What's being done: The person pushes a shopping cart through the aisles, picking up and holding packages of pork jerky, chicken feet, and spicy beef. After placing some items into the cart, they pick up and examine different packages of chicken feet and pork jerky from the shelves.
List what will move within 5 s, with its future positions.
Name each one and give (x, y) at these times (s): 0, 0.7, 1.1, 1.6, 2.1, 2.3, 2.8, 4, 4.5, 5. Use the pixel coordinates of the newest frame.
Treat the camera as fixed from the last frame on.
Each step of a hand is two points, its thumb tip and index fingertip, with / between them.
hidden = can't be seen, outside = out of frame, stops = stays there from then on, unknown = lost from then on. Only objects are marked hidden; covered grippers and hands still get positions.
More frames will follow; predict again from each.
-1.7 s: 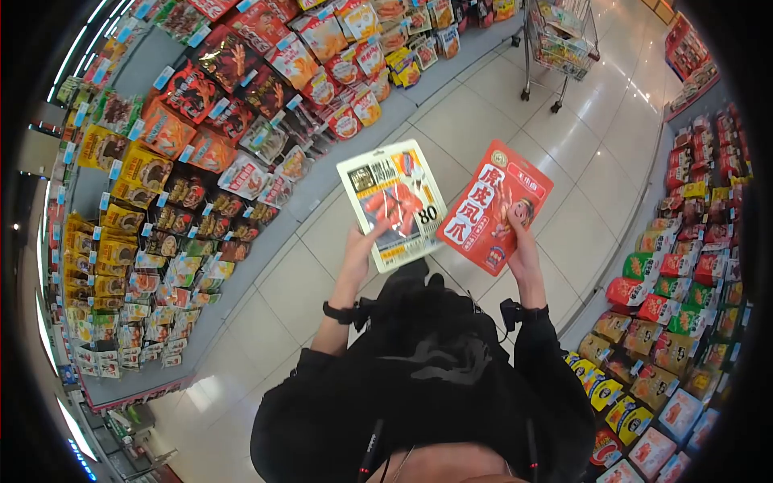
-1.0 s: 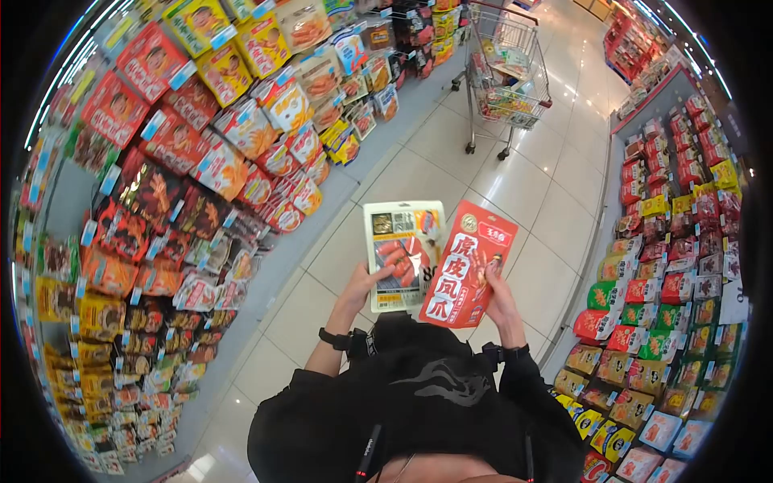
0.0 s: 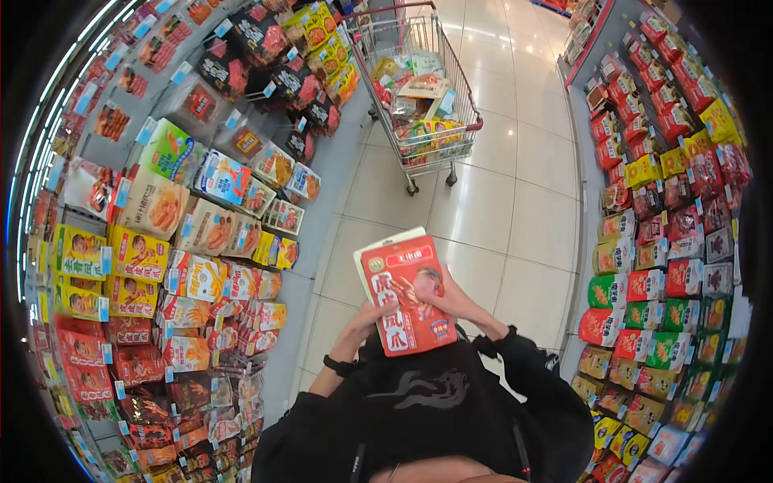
white sausage pack marked 80: (384, 245) (357, 137) (358, 126) (382, 106) (375, 129) (365, 162) (343, 231) (253, 301) (246, 325) (254, 345)
red chicken feet pouch: (409, 296) (365, 148) (363, 133) (393, 108) (386, 131) (375, 161) (358, 234) (265, 302) (258, 329) (264, 349)
beige pork sausage pouch: (424, 88) (424, 88) (424, 88) (422, 84) (421, 76) (425, 61) (305, 98) (180, 204) (200, 214) (171, 231)
left hand: (395, 305)/(395, 295) (352, 154)/(355, 155) (356, 135)/(354, 143) (389, 106)/(381, 123) (384, 135)/(376, 147) (377, 168)/(368, 176) (361, 248)/(354, 247) (266, 318)/(267, 314) (258, 347)/(258, 338) (265, 366)/(264, 357)
right hand: (422, 294)/(429, 266) (440, 107)/(433, 114) (428, 102)/(423, 113) (420, 96)/(417, 107) (431, 74)/(429, 74) (419, 49)/(418, 47) (304, 72)/(302, 70) (172, 200)/(173, 195) (192, 212)/(191, 199) (162, 200)/(161, 193)

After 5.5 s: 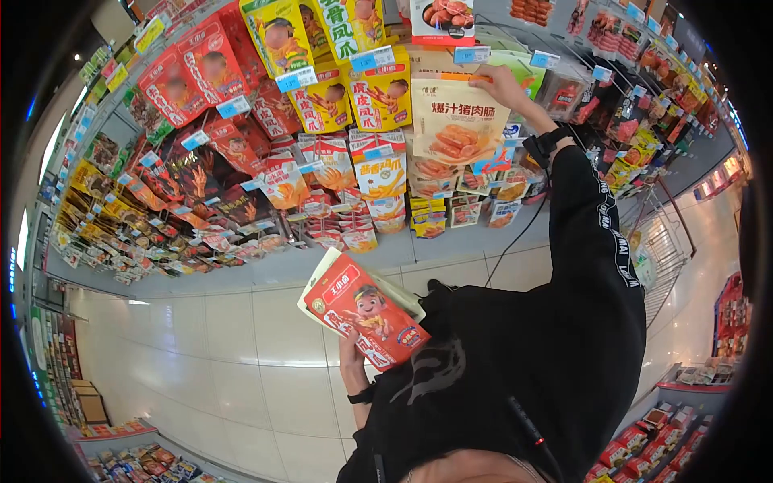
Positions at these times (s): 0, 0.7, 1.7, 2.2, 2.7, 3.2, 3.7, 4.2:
white sausage pack marked 80: (360, 302) (371, 278) (374, 274) (372, 274) (355, 271) (370, 285) (370, 317) (376, 310)
red chicken feet pouch: (365, 313) (378, 288) (379, 285) (380, 283) (367, 277) (385, 289) (415, 306) (480, 269)
beige pork sausage pouch: (459, 121) (448, 106) (451, 106) (442, 97) stops
left hand: (352, 328)/(352, 314) (361, 302)/(364, 293) (368, 301)/(370, 291) (368, 299)/(365, 289) (358, 290)/(355, 284) (361, 291)/(370, 291) (358, 321)/(374, 319) (340, 328)/(361, 312)
right hand: (471, 82)/(475, 78) (466, 67)/(463, 60) (464, 68)/(460, 62) (467, 59)/(460, 47) (459, 173)/(453, 172) (409, 292)/(411, 267) (429, 313)/(425, 295) (497, 282)/(496, 263)

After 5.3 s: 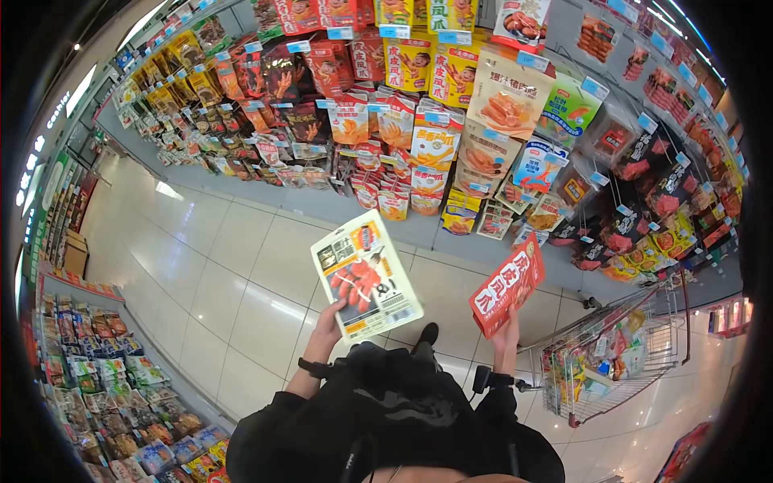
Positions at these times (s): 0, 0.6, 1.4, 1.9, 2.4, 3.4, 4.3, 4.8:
white sausage pack marked 80: (366, 278) (256, 315) (246, 319) (241, 262) (253, 224) (250, 162) (244, 164) (245, 167)
red chicken feet pouch: (508, 285) (383, 305) (338, 284) (333, 158) (331, 105) (331, 76) (350, 67) (357, 64)
left hand: (343, 299)/(352, 287) (244, 330)/(253, 321) (230, 330)/(241, 321) (225, 276)/(233, 270) (235, 234)/(244, 232) (233, 168)/(243, 168) (226, 172)/(235, 172) (228, 175)/(238, 175)
right hand: (512, 305)/(510, 292) (389, 319)/(400, 306) (347, 296)/(360, 288) (341, 173)/(352, 165) (339, 118)/(347, 113) (341, 85)/(351, 84) (360, 69)/(362, 73) (367, 69)/(370, 74)

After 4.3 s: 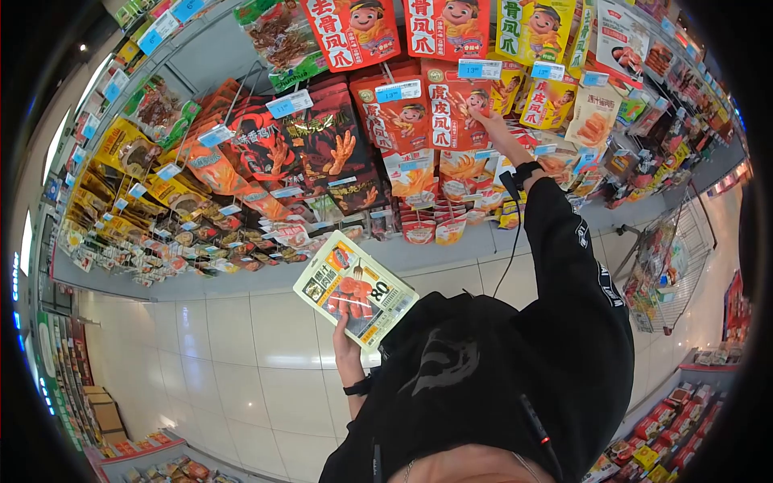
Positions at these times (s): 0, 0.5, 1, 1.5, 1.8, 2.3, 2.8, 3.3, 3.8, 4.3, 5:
white sausage pack marked 80: (356, 290) (368, 295) (394, 299) (477, 283) (512, 300) (498, 324) (396, 422) (398, 435) (399, 436) (400, 435) (408, 440)
left hand: (344, 315)/(345, 303) (358, 320)/(358, 307) (383, 322)/(380, 308) (453, 293)/(461, 287) (499, 304)/(497, 305) (486, 364)/(471, 345) (398, 458)/(381, 437) (393, 467)/(379, 445) (398, 473)/(382, 447) (408, 478)/(389, 451) (410, 477)/(396, 453)
right hand: (471, 111)/(468, 114) (472, 107)/(468, 110) (501, 115)/(497, 113) (511, 287)/(503, 268) (535, 304)/(529, 289) (520, 330)/(513, 322) (425, 426)/(423, 406) (423, 452)/(422, 424) (429, 439)/(425, 424) (434, 428)/(427, 420) (438, 438)/(431, 430)

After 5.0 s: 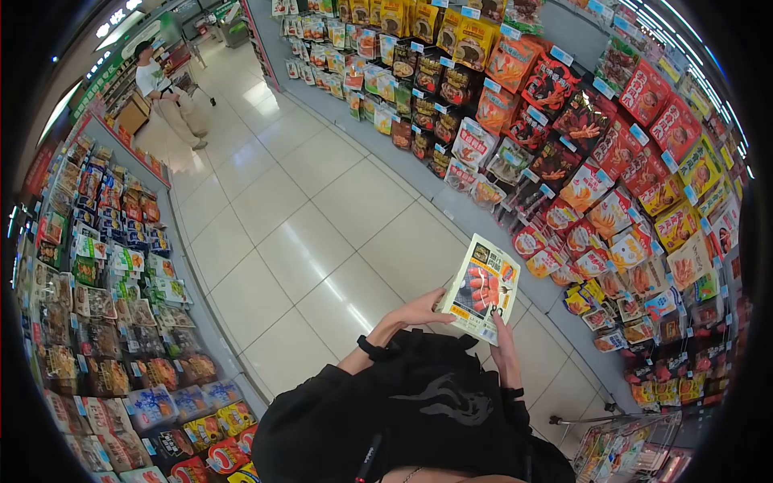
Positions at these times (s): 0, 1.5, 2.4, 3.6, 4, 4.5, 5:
white sausage pack marked 80: (482, 289) (473, 300) (512, 308) (630, 330) (651, 322) (617, 357) (607, 364)
left hand: (454, 319)/(455, 296) (441, 333)/(446, 303) (485, 324)/(490, 306) (619, 336)/(617, 327) (638, 326)/(639, 317) (614, 354)/(613, 350) (604, 363)/(600, 357)
right hand: (497, 313)/(490, 308) (484, 330)/(482, 322) (507, 341)/(515, 326) (617, 383)/(612, 371) (615, 392)/(611, 381) (606, 375)/(604, 373) (597, 383)/(593, 381)

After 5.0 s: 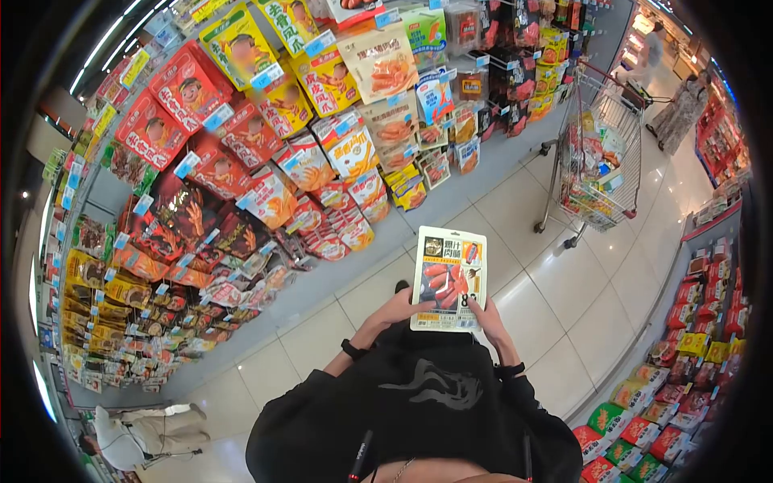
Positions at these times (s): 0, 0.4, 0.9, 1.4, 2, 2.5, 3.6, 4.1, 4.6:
white sausage pack marked 80: (449, 279) (447, 291) (451, 289) (445, 282) (460, 287) (459, 276) (460, 165) (469, 143) (452, 131)
left hand: (435, 305)/(435, 290) (435, 314)/(438, 300) (438, 312)/(441, 296) (432, 306)/(432, 289) (446, 310)/(446, 295) (441, 286)/(441, 275) (445, 163)/(444, 164) (463, 140)/(460, 137) (436, 171)/(432, 181)
right hand: (469, 299)/(468, 291) (468, 307)/(466, 301) (472, 307)/(470, 301) (476, 305)/(472, 297) (486, 315)/(484, 306) (488, 303)/(486, 293) (470, 162)/(472, 164) (478, 143)/(475, 144) (461, 137)/(462, 138)

